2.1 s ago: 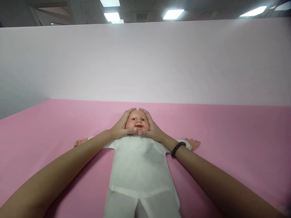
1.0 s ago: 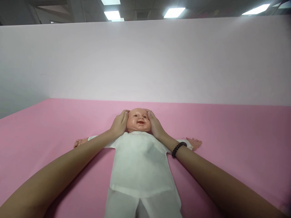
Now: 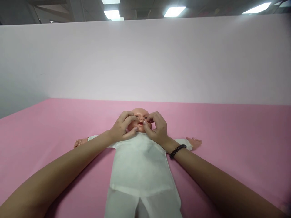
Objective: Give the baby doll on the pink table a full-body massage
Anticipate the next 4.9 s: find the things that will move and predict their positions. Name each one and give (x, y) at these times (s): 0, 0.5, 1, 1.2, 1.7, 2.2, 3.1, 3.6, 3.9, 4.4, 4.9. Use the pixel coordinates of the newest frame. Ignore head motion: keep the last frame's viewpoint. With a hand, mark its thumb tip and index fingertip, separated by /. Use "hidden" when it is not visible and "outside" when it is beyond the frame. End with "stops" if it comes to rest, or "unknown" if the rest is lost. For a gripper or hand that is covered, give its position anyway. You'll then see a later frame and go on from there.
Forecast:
left hand: (137, 128)/(140, 121) (137, 128)/(140, 122) (135, 125)/(136, 121) (136, 124)/(130, 121) (135, 124)/(129, 125) (132, 120)/(127, 127) (125, 113)/(125, 116) (124, 115)/(126, 115) (125, 114)/(125, 113) (124, 138)/(126, 128) (101, 148)/(107, 136)
right hand: (145, 121)/(148, 124) (145, 123)/(148, 124) (145, 121)/(150, 123) (144, 119)/(151, 124) (144, 118)/(151, 127) (145, 118)/(149, 127) (150, 115)/(150, 123) (149, 118)/(150, 124) (150, 117)/(147, 118) (155, 130)/(151, 130) (177, 145)/(177, 146)

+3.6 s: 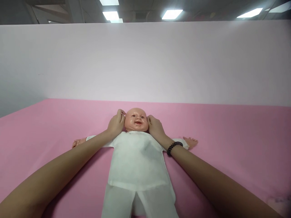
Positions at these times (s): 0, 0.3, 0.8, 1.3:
left hand: (122, 115)/(124, 115) (123, 114)/(123, 113) (122, 137)/(125, 128) (100, 147)/(105, 135)
right hand: (147, 118)/(147, 124) (148, 117)/(145, 117) (152, 130)/(148, 129) (174, 144)/(174, 145)

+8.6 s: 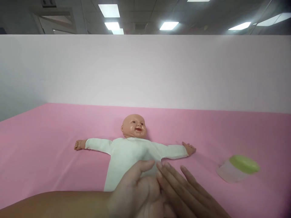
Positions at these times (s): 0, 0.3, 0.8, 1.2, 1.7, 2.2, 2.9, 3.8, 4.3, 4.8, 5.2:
baby doll in white outfit: (134, 162) (134, 162) (134, 162) (134, 162) (134, 162) (134, 162) (134, 169) stops
left hand: (154, 157)/(189, 186) (134, 132)/(163, 140) (129, 135)/(152, 139) (132, 140)/(160, 144) (136, 139)/(165, 145) (141, 137)/(155, 139) (127, 197)/(147, 167) (120, 172)/(136, 161) (126, 171)/(136, 148) (123, 172)/(137, 156) (125, 170)/(137, 149)

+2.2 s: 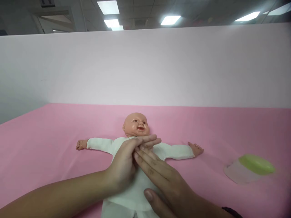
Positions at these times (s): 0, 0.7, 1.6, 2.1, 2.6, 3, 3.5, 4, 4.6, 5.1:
left hand: (144, 137)/(158, 138) (130, 198)/(151, 168) (123, 172)/(139, 162) (129, 171)/(138, 148) (125, 172)/(140, 155) (128, 170)/(139, 149) (124, 172)/(141, 159) (127, 171)/(139, 151) (124, 177)/(141, 164) (128, 176)/(140, 153)
right hand: (146, 191)/(136, 156) (148, 199)/(131, 181) (154, 173)/(142, 170) (148, 174)/(138, 151) (154, 177)/(141, 166) (151, 174)/(139, 156) (153, 171)/(144, 163) (151, 171)/(140, 155) (155, 173)/(144, 170) (151, 173)/(139, 156)

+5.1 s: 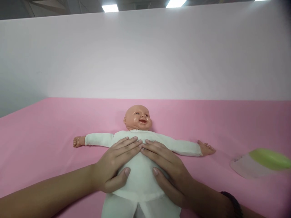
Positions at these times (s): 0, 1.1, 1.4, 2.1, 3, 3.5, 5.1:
baby doll in white outfit: (140, 163) (140, 163) (140, 163) (140, 163) (139, 162) (139, 160) (139, 154)
left hand: (130, 171)/(143, 148) (129, 166)/(141, 143) (125, 162)/(141, 148) (128, 166)/(141, 144) (127, 155)/(138, 137) (123, 142)/(126, 128) unknown
right hand: (155, 168)/(142, 151) (153, 168)/(142, 144) (159, 166)/(147, 147) (151, 170)/(139, 146) (152, 160)/(145, 139) (154, 142)/(150, 133) (186, 131)/(189, 122)

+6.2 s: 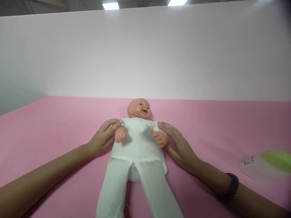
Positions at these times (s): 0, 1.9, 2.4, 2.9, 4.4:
right hand: (165, 138)/(159, 125) (179, 120)/(184, 116) (162, 143)/(151, 135) (179, 122)/(183, 117) (177, 122)/(180, 118)

